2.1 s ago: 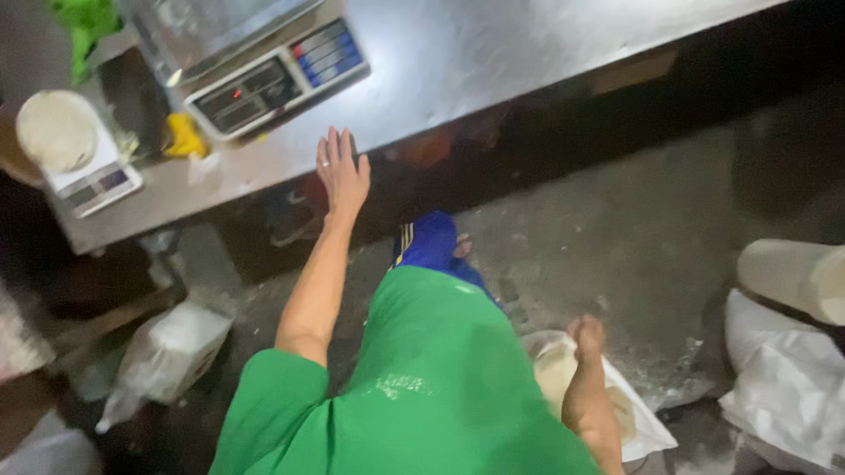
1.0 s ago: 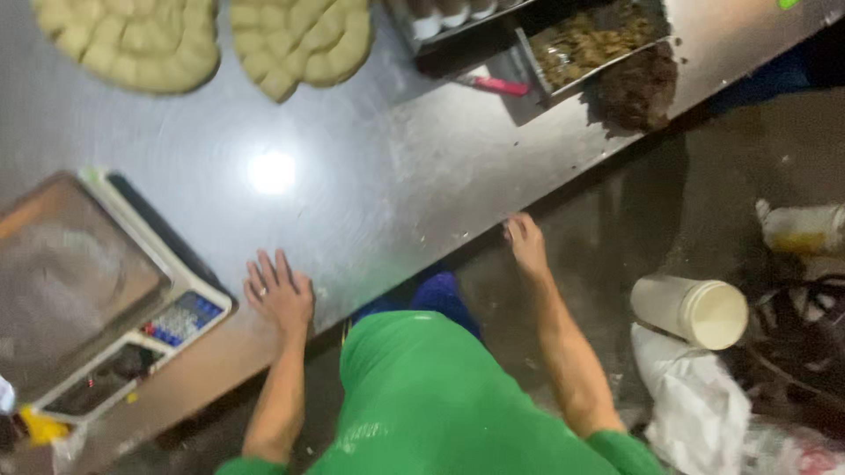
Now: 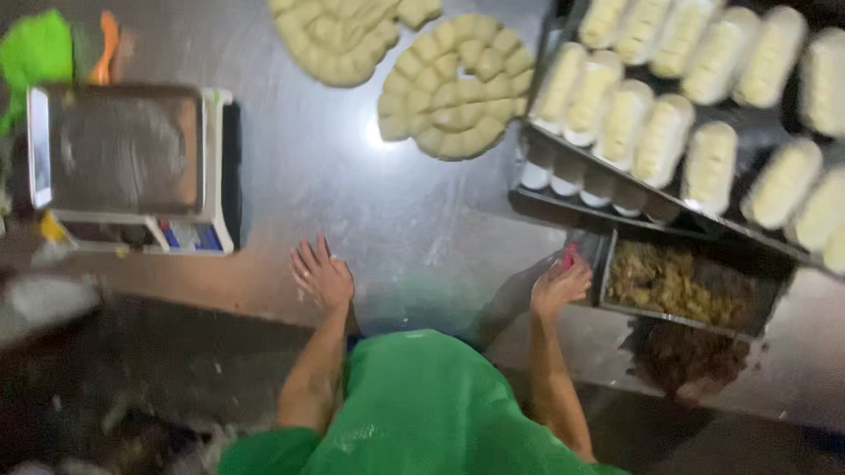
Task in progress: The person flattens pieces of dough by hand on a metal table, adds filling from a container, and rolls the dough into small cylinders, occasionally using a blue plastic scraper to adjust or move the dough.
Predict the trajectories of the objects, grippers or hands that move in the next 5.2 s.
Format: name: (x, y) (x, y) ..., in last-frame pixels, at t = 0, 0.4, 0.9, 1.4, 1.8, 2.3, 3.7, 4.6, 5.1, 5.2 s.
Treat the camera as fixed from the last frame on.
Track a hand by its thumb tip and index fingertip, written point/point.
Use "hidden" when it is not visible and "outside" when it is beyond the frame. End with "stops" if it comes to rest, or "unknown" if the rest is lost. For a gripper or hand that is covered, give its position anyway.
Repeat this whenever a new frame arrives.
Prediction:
pink-handled dough scraper: (576, 256) (580, 290) stops
segmented strip of dough: (467, 129) (467, 129) (467, 129) (467, 129) (467, 129) (485, 178) (369, 262) (327, 268) stops
small dough piece for a filled roll: hidden hidden hidden hidden hidden hidden (417, 257) (455, 319) (497, 335) (490, 340)
small pale lump of dough: hidden hidden hidden hidden hidden hidden hidden (455, 326) (505, 337) (498, 341)
left hand: (335, 259)/(319, 236) (337, 283)/(319, 260) (347, 288)/(327, 265) (345, 289)/(328, 266) (378, 267)/(376, 262) (429, 216)/(430, 203) (343, 248)/(320, 210) (450, 304)/(452, 294) (484, 327)/(469, 291) (481, 322)/(467, 290)
right hand: (560, 259)/(578, 251) (480, 246)/(491, 226) (478, 245)/(491, 222) (460, 258)/(477, 231) (476, 258)/(485, 237) (513, 184)/(535, 176) (414, 259)/(412, 253) (462, 325)/(468, 307) (514, 341)/(514, 321) (500, 366)/(508, 336)

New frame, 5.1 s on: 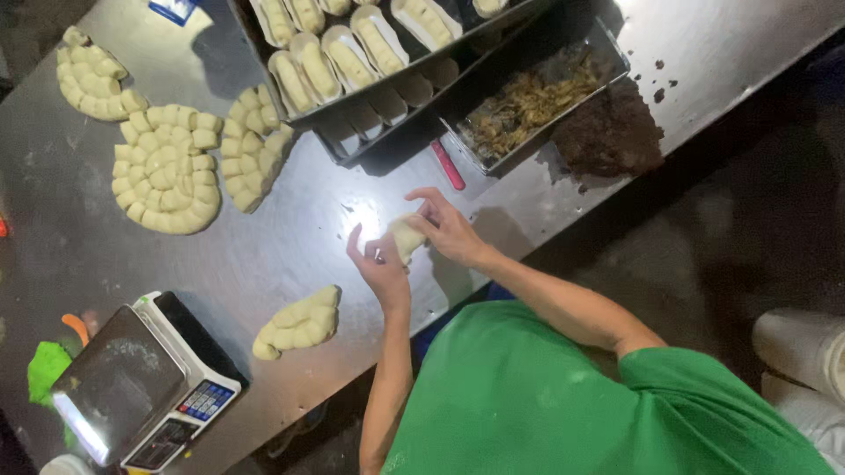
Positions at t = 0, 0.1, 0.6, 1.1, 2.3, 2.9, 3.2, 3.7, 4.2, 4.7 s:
small dough piece for a filled roll: (405, 237) (397, 244) (384, 267) (346, 291) (412, 244) (422, 247) (416, 244) (423, 254) stops
small pale lump of dough: (412, 234) (404, 240) (395, 269) (445, 123) hidden hidden hidden hidden hidden hidden
left hand: (388, 241)/(363, 230) (379, 239)/(361, 231) (355, 258)/(372, 259) (328, 287)/(337, 272) (412, 257)/(399, 234) (437, 255)/(408, 233) (451, 260)/(426, 240) (447, 271)/(428, 252) stops
right hand: (411, 229)/(408, 218) (409, 251)/(400, 229) (394, 267)/(395, 264) (479, 176)/(457, 163) (444, 275)/(427, 251) (534, 169)/(532, 169) (621, 100)/(619, 105) (595, 107)/(591, 107) (541, 130)/(542, 112) (535, 149)/(541, 144)

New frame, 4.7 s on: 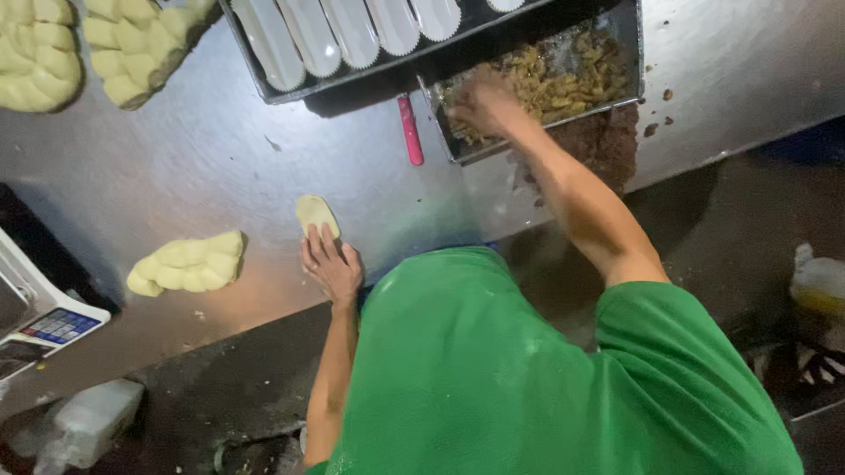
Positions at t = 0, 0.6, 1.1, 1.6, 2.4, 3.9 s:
small dough piece for a filled roll: (317, 218) (318, 226) (321, 224) (326, 222) (331, 199) (326, 190)
strip of golden filling: hidden hidden (464, 74) (418, 114) (352, 170) (333, 200)
left hand: (345, 244)/(323, 224) (346, 251)/(325, 233) (350, 252)/(327, 232) (353, 249)/(330, 230) (350, 239)/(329, 213) (327, 211)/(321, 201)
right hand: (456, 117)/(463, 111) (573, 78)/(583, 59) (466, 76)/(470, 60) (470, 75)/(477, 66) (359, 188)/(360, 177) (332, 201)/(343, 194)

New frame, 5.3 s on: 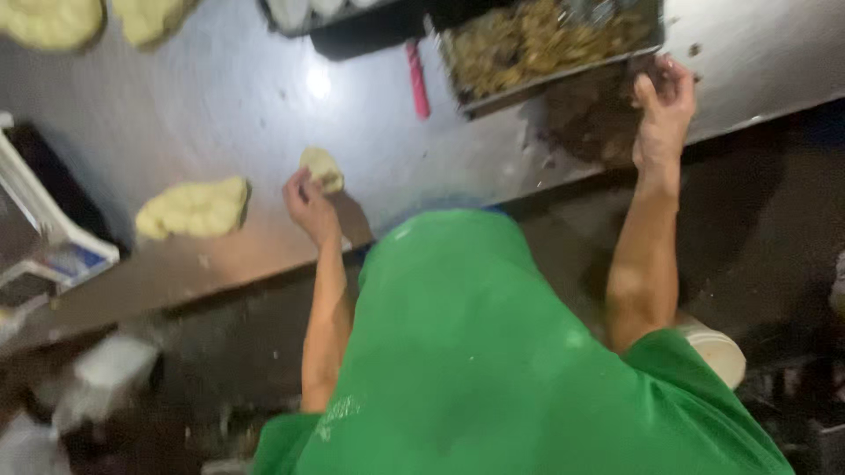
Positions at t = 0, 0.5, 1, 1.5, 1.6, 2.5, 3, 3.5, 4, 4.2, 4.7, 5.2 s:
small dough piece for a filled roll: (322, 170) (303, 175) (296, 170) (296, 176) (300, 175) (293, 172) (301, 174) (300, 172) (297, 165) (298, 170) (298, 170) (292, 163)
bit of dark brown paste: (656, 82) (384, 160) (294, 178) (298, 180) (304, 181) (303, 181) (303, 180) (303, 180) (303, 180) (303, 180) (303, 180) hidden
left hand: (307, 181)/(304, 170) (285, 193)/(287, 182) (290, 172)/(292, 160) (301, 177)/(301, 166) (305, 175)/(308, 168) (304, 184)/(298, 179) (304, 171)/(271, 144) (305, 150)/(265, 123) (302, 168)/(267, 135) (300, 166)/(262, 136) (299, 181)/(267, 151) (311, 187)/(302, 175)
right hand: (641, 81)/(663, 60) (386, 157)/(385, 154) (294, 172)/(288, 165) (297, 175)/(298, 169) (299, 173)/(299, 169) (311, 179)/(310, 173) (315, 164)/(319, 141) (309, 148)/(320, 125) (327, 161)/(325, 130) (325, 151)/(331, 118) (339, 165)/(335, 140) (320, 187)/(310, 170)

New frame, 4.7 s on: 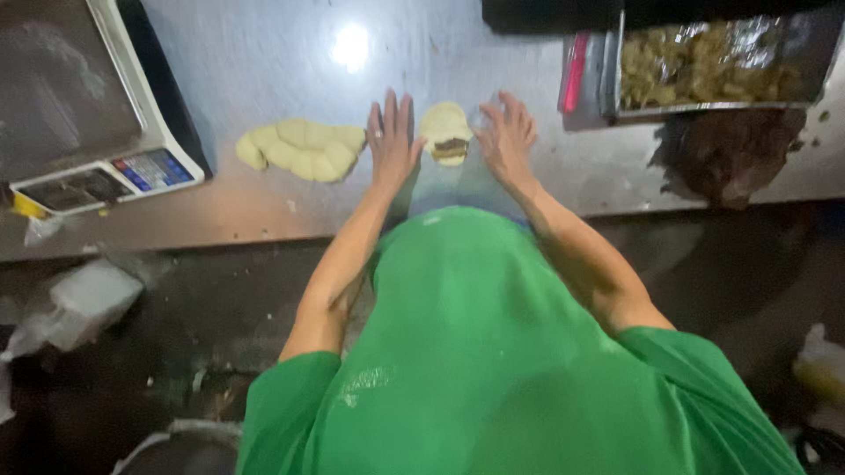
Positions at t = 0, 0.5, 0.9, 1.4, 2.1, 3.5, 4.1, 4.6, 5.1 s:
left hand: (420, 145)/(406, 105) (445, 155)/(443, 141) (444, 162)/(437, 134) (440, 143)/(439, 140) (438, 141)/(411, 108) (434, 105)/(413, 70) (423, 101)/(395, 63) (413, 114)/(386, 65) (429, 145)/(428, 114)
right hand: (477, 139)/(485, 112) (454, 158)/(451, 138) (453, 155)/(448, 137) (454, 141)/(457, 142) (455, 131)/(473, 118) (440, 109)/(463, 96) (436, 96)/(457, 83) (464, 119)/(482, 87) (462, 147)/(464, 121)

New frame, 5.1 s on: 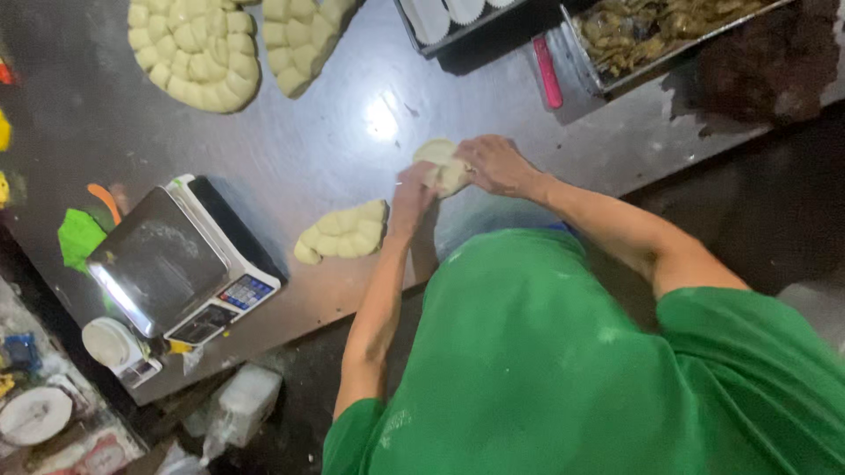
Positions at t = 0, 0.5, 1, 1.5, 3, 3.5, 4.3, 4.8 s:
small dough piece for a filled roll: (442, 168) (445, 162) (444, 155) (446, 160) (441, 160) (437, 147) stops
left hand: (440, 184)/(429, 159) (446, 170)/(422, 157) (426, 155)/(396, 137) (420, 147)/(394, 122) (413, 150)/(381, 128) (445, 155)/(441, 152) (438, 143)/(427, 138) (432, 139)/(418, 127)
right hand: (468, 175)/(461, 153) (453, 165)/(465, 133) (454, 147)/(462, 125) (442, 131)/(455, 115) (443, 130)/(453, 113) (451, 153)/(453, 144) (443, 142)/(449, 136) (439, 135)/(442, 117)

